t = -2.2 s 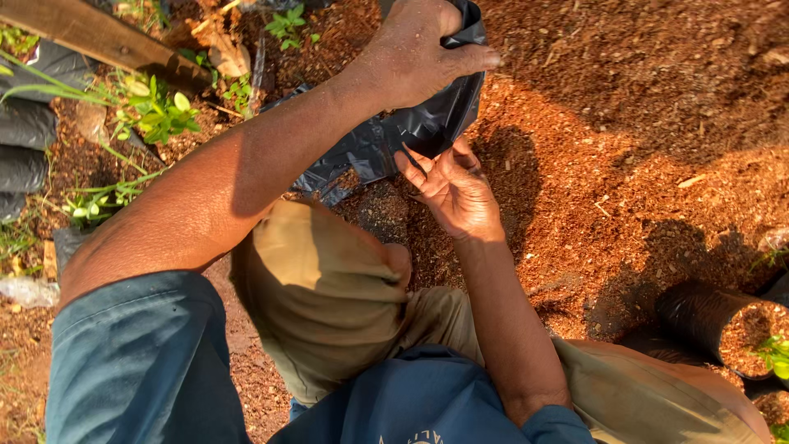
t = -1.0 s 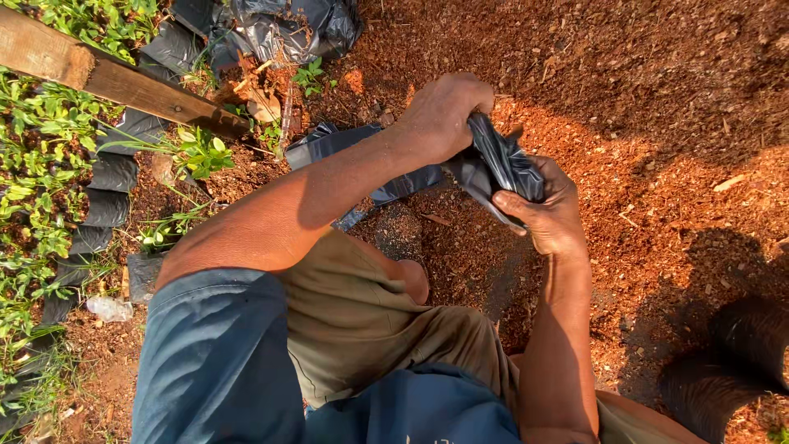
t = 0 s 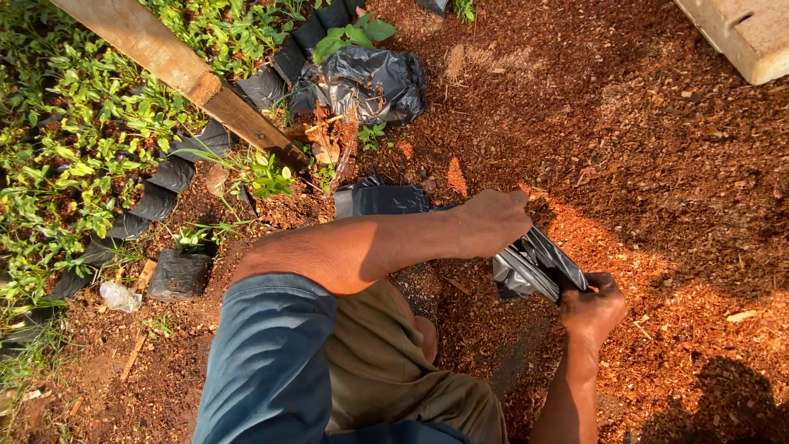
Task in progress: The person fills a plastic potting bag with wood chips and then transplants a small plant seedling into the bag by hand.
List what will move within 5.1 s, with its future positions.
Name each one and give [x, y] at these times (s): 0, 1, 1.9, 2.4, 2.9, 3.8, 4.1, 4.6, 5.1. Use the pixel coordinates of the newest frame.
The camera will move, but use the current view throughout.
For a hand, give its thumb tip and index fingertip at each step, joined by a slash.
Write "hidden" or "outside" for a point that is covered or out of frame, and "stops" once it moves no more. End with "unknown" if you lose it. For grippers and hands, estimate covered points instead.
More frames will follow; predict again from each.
black plastic potting bag: [538, 265] [565, 311] [563, 288] [557, 296] [568, 306] [549, 261] [528, 263] [561, 290] [560, 297]
left hand: [498, 244]/[498, 234] [503, 298]/[562, 289] [519, 287]/[552, 256] [520, 294]/[551, 260] [529, 305]/[559, 265] [525, 271]/[553, 233] [505, 271]/[524, 230] [540, 297]/[564, 264] [522, 297]/[551, 261]
right hand: [577, 282]/[584, 279] [517, 297]/[550, 296] [712, 250]/[778, 220] [625, 287]/[677, 247] [634, 346]/[632, 331] [515, 370]/[506, 366] [544, 300]/[551, 300] [537, 375]/[540, 363] unknown

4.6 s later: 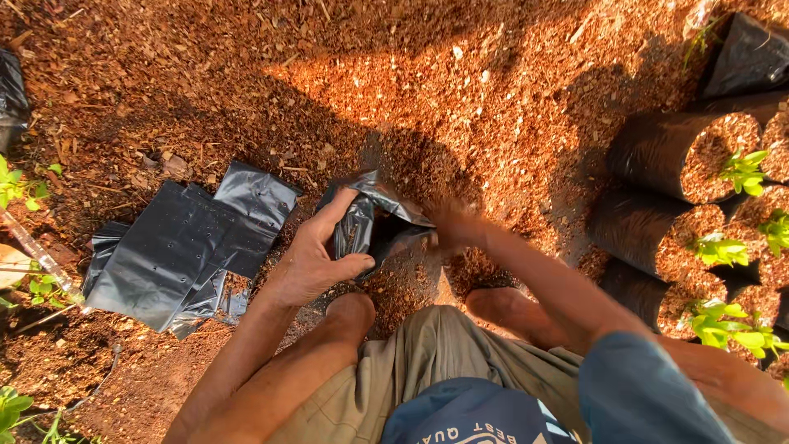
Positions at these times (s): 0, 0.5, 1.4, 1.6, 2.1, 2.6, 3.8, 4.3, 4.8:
black plastic potting bag: [380, 227] [385, 214] [365, 212] [371, 216] [369, 212] [375, 224] [372, 234] [361, 228] [363, 223]
left hand: [369, 262]/[359, 188] [357, 251]/[346, 183] [357, 253]/[355, 190] [346, 248]/[342, 187] [328, 238]/[337, 199] [383, 273]/[382, 262] [337, 256]/[340, 214] [342, 252]/[310, 197] [328, 249]/[293, 194]

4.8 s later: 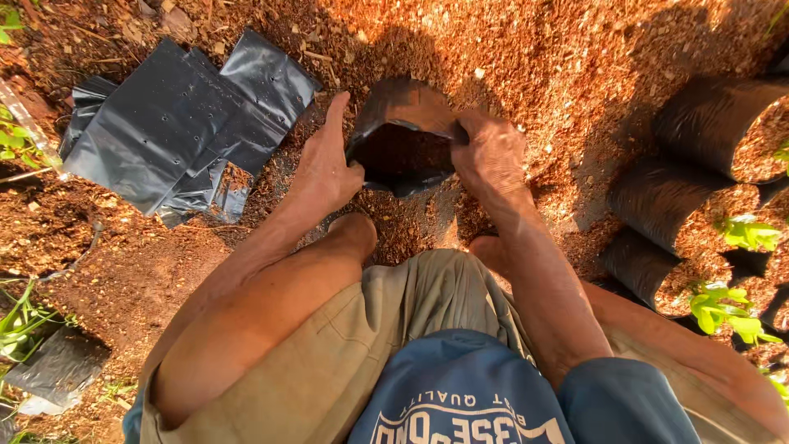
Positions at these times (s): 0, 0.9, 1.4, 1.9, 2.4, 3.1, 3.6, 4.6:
black plastic potting bag: [403, 139] [396, 161] [383, 154] [395, 154] [384, 161] [394, 167] [385, 157] [370, 158]
left hand: [360, 161]/[338, 83] [344, 197]/[376, 166] [359, 221]/[365, 208] [352, 212]/[364, 210] [360, 210]/[360, 198] [347, 199]/[348, 143] [353, 187]/[320, 117] [342, 189]/[326, 116]
right hand: [447, 136]/[461, 123] [392, 76]/[399, 14] [411, 204]/[400, 155] [386, 185]/[383, 181] [405, 147]/[398, 142] [456, 141]/[453, 144] [534, 96]/[551, 98] [390, 165]/[383, 128]

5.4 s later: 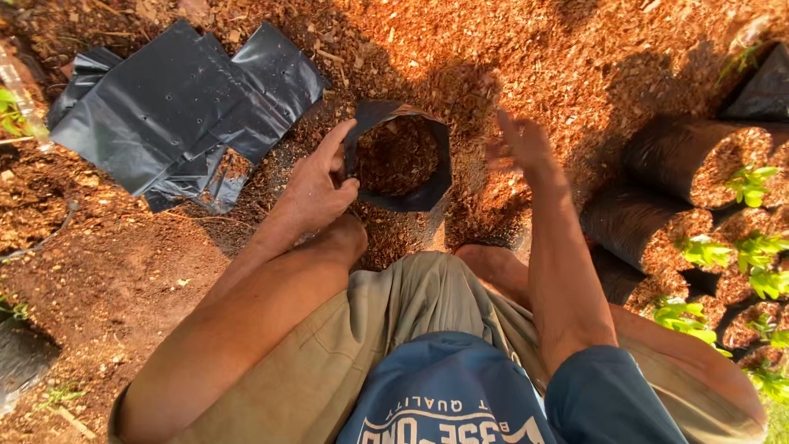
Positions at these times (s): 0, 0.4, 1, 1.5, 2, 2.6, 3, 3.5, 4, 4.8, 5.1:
black plastic potting bag: [397, 155] [391, 155] [373, 156] [372, 161] [384, 112] [436, 95] [448, 100] [433, 161] [515, 193] stops
green seedling with root ball: outside outside outside outside outside outside outside [97, 213] outside outside outside
small dusty gray-black seedling bag: [22, 358] [22, 358] [22, 358] [22, 358] [22, 358] outside outside outside outside outside outside
left hand: [355, 180]/[352, 112] [352, 185]/[345, 119] [348, 183]/[330, 116] [328, 189]/[318, 127] [120, 249]/[109, 231] [30, 334]/outside [21, 345]/[18, 324] [152, 254]/[150, 230] [582, 158]/[624, 150] [574, 43]/outside [612, 71]/outside
right hand: [503, 134]/[491, 118] [462, 92]/[510, 79] [430, 170]/[417, 149] [373, 174]/[372, 169] [376, 136]/[375, 117] [417, 129]/[412, 108] [407, 140]/[414, 113] [413, 169]/[418, 137] [495, 153]/[471, 91] [635, 153]/[745, 45] [673, 160]/[739, 4]

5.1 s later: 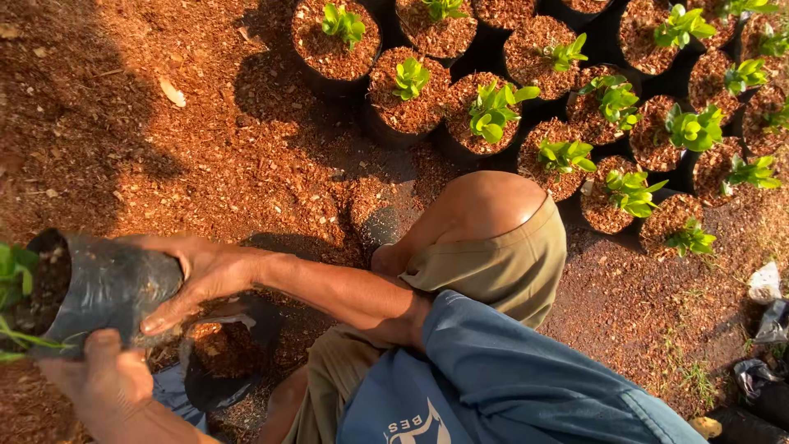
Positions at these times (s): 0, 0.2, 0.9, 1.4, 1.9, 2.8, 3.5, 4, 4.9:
green seedling with root ball: [17, 281] outside [53, 274] [37, 291] [53, 288] [79, 333] [150, 342] [153, 344] [165, 338]
small dusty gray-black seedling bag: [108, 291] [78, 292] outside outside outside [1, 443] outside [95, 408] outside
left hand: [116, 337]/[52, 316] [140, 307]/[73, 293] [202, 304]/[135, 259] [184, 297]/[128, 264] [189, 301]/[126, 262] [116, 306]/[170, 254] [188, 302]/[198, 280] [194, 302]/[202, 284] [211, 310]/[216, 284]
right hand: [155, 334]/[106, 247] [163, 334]/[128, 234] [209, 317]/[179, 225] [226, 289]/[194, 211] [229, 258]/[197, 244] [219, 306]/[186, 215] [243, 296]/[196, 282] [253, 264]/[224, 249] [242, 278]/[241, 262]

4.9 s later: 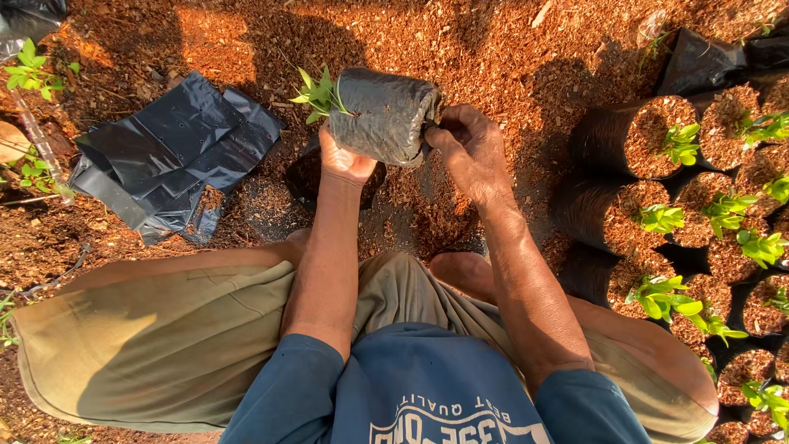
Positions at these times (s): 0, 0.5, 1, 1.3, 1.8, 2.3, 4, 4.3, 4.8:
green seedling with root ball: [324, 97] [338, 109] [357, 105] [370, 99] [379, 107] [381, 102] [405, 101] [397, 118] [407, 118]
small dusty gray-black seedling bag: [385, 116] [397, 115] [419, 110] [431, 108] [452, 106] [462, 102] hidden hidden hidden
left hand: [331, 112]/[357, 101] [343, 108]/[371, 100] [369, 103]/[403, 98] [370, 102]/[407, 95] [378, 103]/[415, 98] [361, 104]/[405, 94] [376, 89]/[408, 78] [359, 107]/[396, 98] [364, 103]/[403, 92]
right hand: [430, 136]/[437, 123] [446, 120]/[450, 115] [474, 110]/[476, 106] [482, 111]/[478, 115] [510, 103]/[512, 103] [546, 98]/[548, 96] unknown

